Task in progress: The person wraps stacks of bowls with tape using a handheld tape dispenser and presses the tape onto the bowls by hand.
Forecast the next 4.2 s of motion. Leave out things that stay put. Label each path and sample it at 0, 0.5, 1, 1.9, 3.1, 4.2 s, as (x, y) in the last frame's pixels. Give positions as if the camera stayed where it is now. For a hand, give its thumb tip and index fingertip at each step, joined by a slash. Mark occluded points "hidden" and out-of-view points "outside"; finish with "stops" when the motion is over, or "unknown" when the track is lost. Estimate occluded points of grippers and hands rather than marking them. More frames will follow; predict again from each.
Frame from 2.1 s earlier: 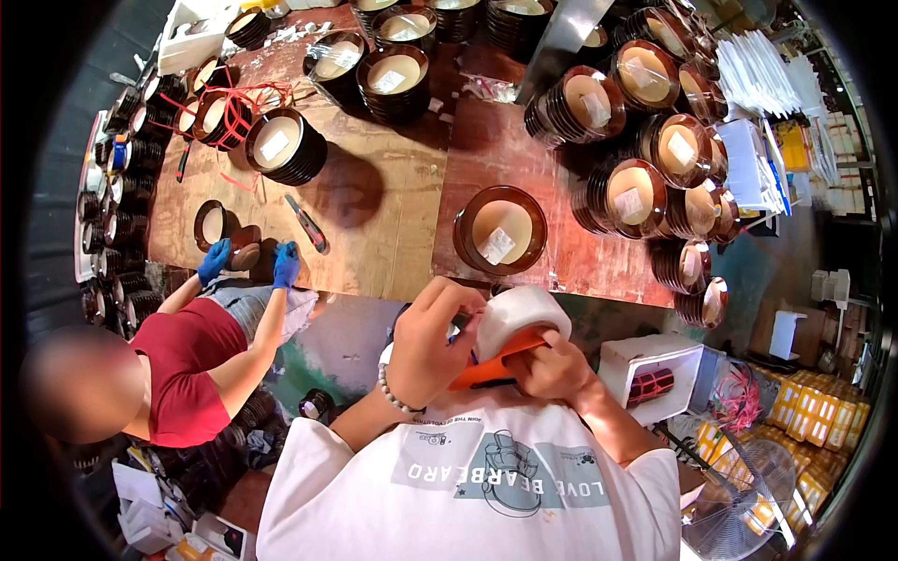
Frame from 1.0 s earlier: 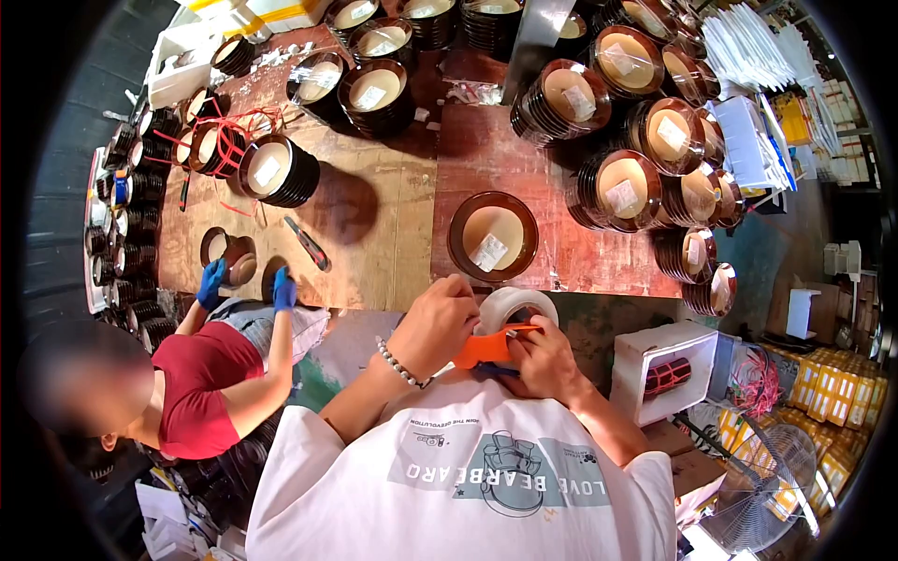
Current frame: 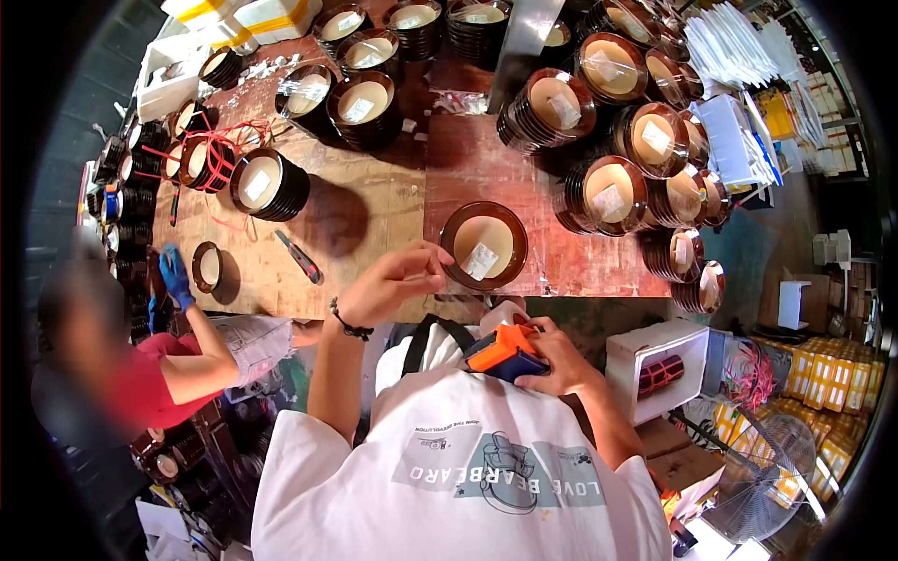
blue and orange tape dispenser: (507, 349) (520, 349) (521, 344) (422, 196) hidden (399, 210)
left hand: (439, 273)/(437, 280) (401, 248)/(392, 250) (385, 255)/(372, 258) (385, 234)/(381, 243) (432, 243)/(421, 242) (436, 271)/(432, 258)
right hand: (519, 381)/(515, 343) (533, 378)/(524, 346) (531, 369)/(527, 343) (410, 170)/(438, 188) unknown

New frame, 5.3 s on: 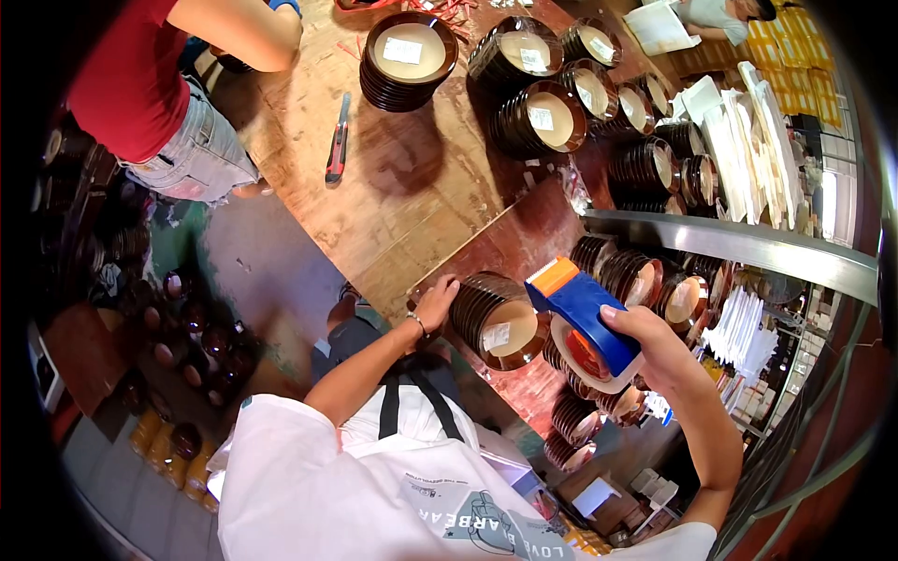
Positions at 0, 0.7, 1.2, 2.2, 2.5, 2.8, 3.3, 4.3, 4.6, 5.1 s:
blue and orange tape dispenser: (584, 321) (595, 345) (602, 389) (587, 439) (569, 434) (556, 433) (536, 401) (529, 353) (512, 343) (503, 337)
stack of brown bowls: (497, 320) (497, 320) (506, 327) (511, 322) (514, 325) (511, 322) stops
left hand: (454, 281)/(455, 277) (507, 385)/(517, 345) (501, 355)/(513, 334) (499, 360)/(529, 336) (505, 360)/(532, 337) (502, 358)/(529, 336) (502, 357)/(527, 335) (504, 354)/(526, 330) (503, 356)/(527, 333) (510, 353)/(530, 327)
right hand: (606, 303)/(587, 325) (620, 321)/(600, 346) (618, 381)/(602, 393) (597, 446)/(580, 444) (576, 447)/(565, 437) (562, 446)/(554, 436) (541, 411)/(535, 399) (534, 360)/(527, 352) (515, 347)/(511, 342) (502, 346)/(497, 340)

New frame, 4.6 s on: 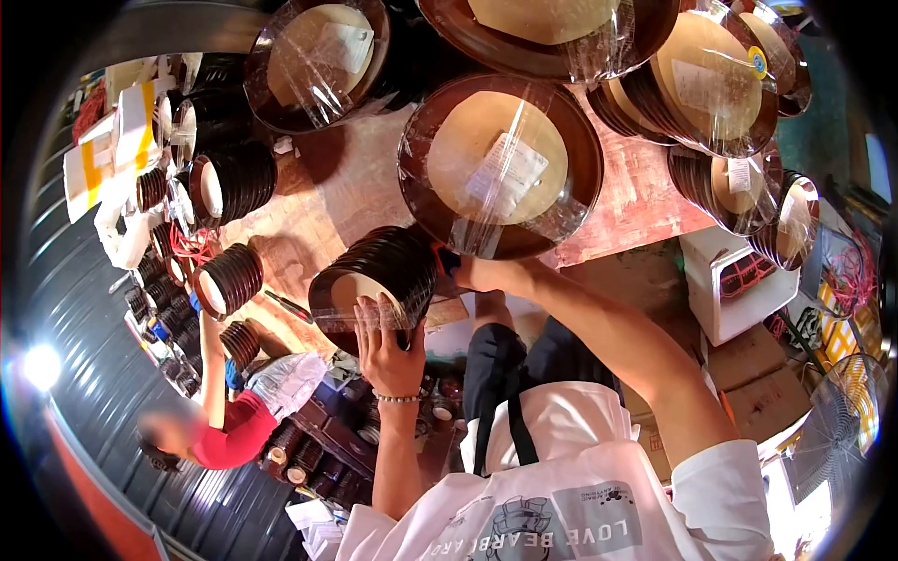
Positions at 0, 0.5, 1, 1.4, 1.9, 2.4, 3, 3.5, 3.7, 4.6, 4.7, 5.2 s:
blue and orange tape dispenser: (448, 261) (445, 260) (528, 296) (514, 301) (588, 322) (573, 338) (467, 324) (441, 307) (433, 308) (505, 387) (494, 430) (472, 477)
stack of brown bowls: (373, 286) (370, 285) (372, 295) (375, 307) (368, 287) (363, 276) (373, 297) (367, 298) (365, 298) (375, 284) stops
left hand: (419, 316)/(379, 290) (414, 311)/(373, 285) (428, 305)/(376, 285) (464, 338)/(441, 282) (418, 273)/(426, 265) (440, 240)/(431, 246) (324, 250)/(356, 246) (310, 266)/(344, 256) (301, 278)/(336, 257) (318, 331)/(339, 297) (348, 373)/(367, 345) (427, 464)/(447, 454)
right hand: (453, 263)/(454, 255) (449, 274)/(454, 263) (521, 303)/(540, 297) (504, 312)/(526, 305) (588, 326)/(593, 323) (577, 343)/(575, 352) (451, 334)/(468, 331) (412, 313)/(425, 312) (407, 316)/(417, 310) (505, 393)/(505, 380) (495, 442)/(501, 426) (475, 490)/(485, 471)

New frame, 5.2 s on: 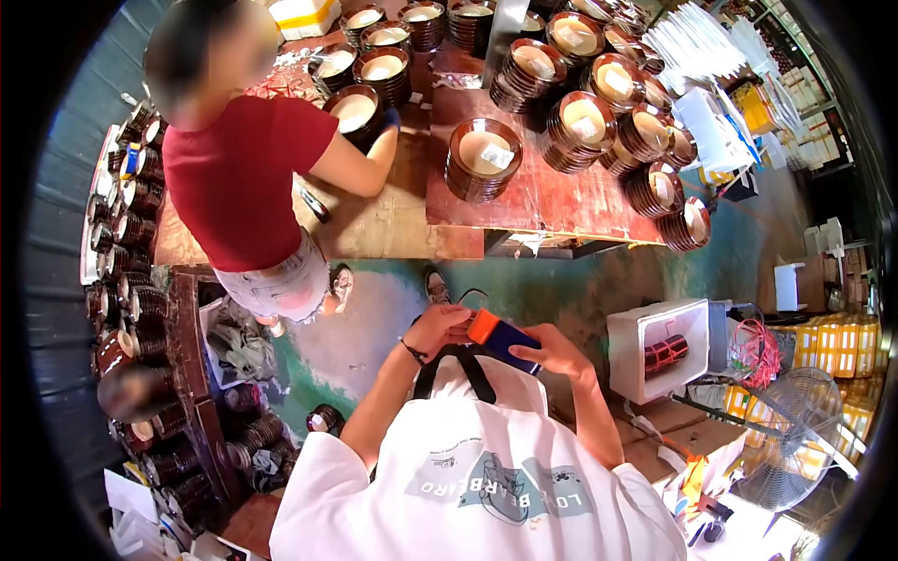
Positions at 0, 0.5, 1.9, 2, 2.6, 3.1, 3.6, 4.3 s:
blue and orange tape dispenser: (504, 342) (518, 364) (460, 74) (449, 72) (445, 62) (441, 61) stops
left hand: (466, 305)/(482, 310) (477, 335)/(486, 330) (419, 162)/(418, 163) (428, 168)/(426, 168) (439, 169)/(435, 167) (437, 168)/(430, 163) (432, 175)/(444, 171) (450, 153)/(441, 143)
right hand: (513, 348)/(515, 342) (532, 387)/(531, 355) (459, 53)/(481, 70) (445, 56)/(466, 72) (441, 46)/(458, 61) (438, 46)/(455, 61) (426, 47)/(448, 63) (424, 46)/(451, 64)

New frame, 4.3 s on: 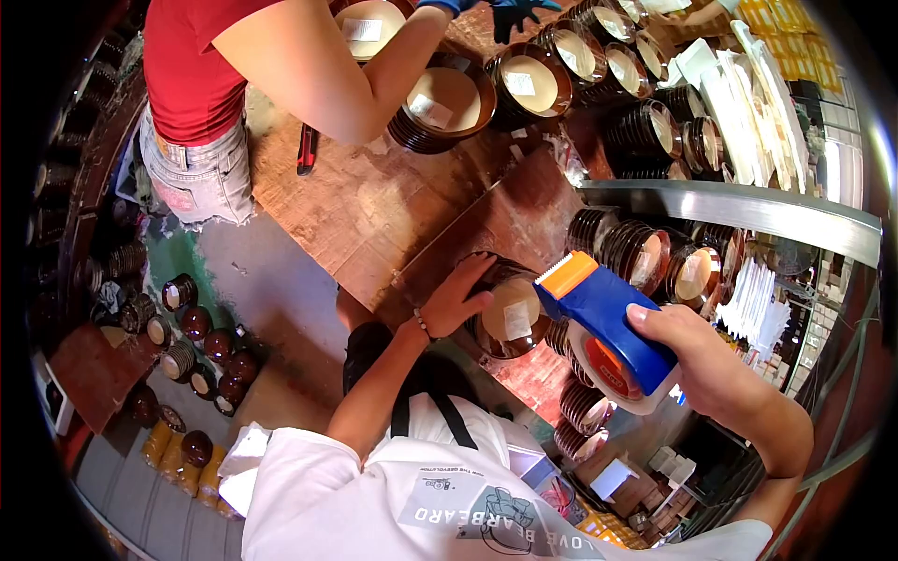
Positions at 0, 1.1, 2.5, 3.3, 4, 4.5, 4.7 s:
blue and orange tape dispenser: (606, 330) (576, 405) (529, 300) (501, 314) (491, 306) (477, 304) (478, 302)
stack of brown bowls: (502, 306) (496, 300) (511, 218) (550, 242) (535, 243) (545, 262) (558, 271)
left hand: (486, 288)/(489, 254) (486, 284)/(485, 250) (528, 179)/(523, 196) (565, 243)/(584, 240) (558, 226)/(570, 219) (562, 254)/(577, 242) (564, 271)/(580, 265)
right hand: (632, 301)/(613, 343) (585, 417)/(577, 418) (550, 305)/(538, 297) (518, 327)/(508, 314) (502, 323)/(495, 311) (488, 320)/(483, 312) (491, 317)/(487, 305)

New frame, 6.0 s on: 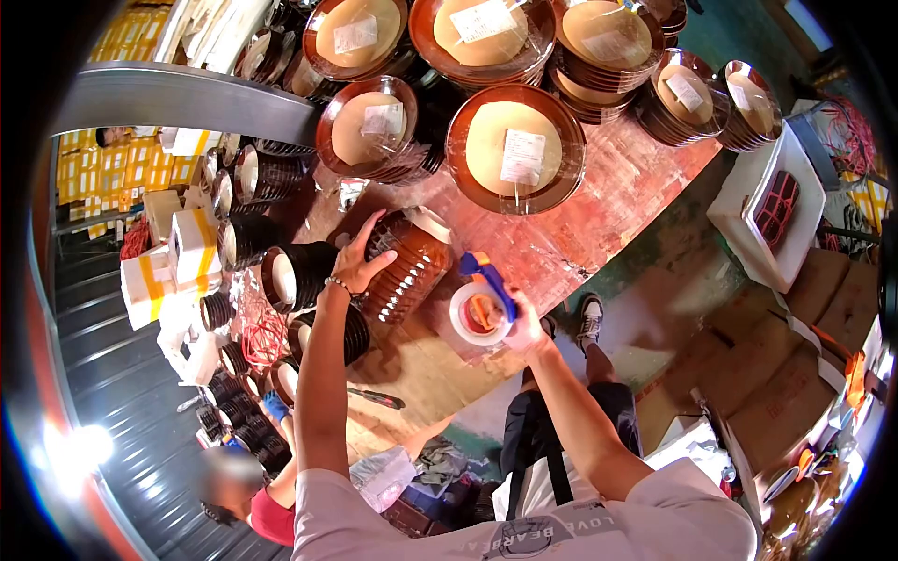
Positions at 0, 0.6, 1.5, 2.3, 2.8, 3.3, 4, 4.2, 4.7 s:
blue and orange tape dispenser: (483, 300) (485, 356) (493, 313) (496, 333) (476, 288) (476, 364) (496, 384) (484, 381) (481, 397)
stack of brown bowls: (401, 264) (409, 288) (418, 286) (434, 274) (409, 279) (407, 282) (418, 282) (417, 282) (410, 282)
left hand: (394, 250)/(381, 206) (375, 267)/(376, 251) (452, 295)/(438, 264) (435, 240)/(409, 208) (394, 228)/(379, 214) (345, 261)/(367, 252) (419, 257)/(390, 234) stops
right hand: (514, 284)/(498, 288) (508, 338)/(489, 343) (518, 292)/(501, 305) (519, 315)/(505, 322) (504, 267)/(485, 274) (494, 348)/(481, 356) (513, 376)/(501, 388) (495, 365)/(485, 380) (475, 390)/(482, 409)

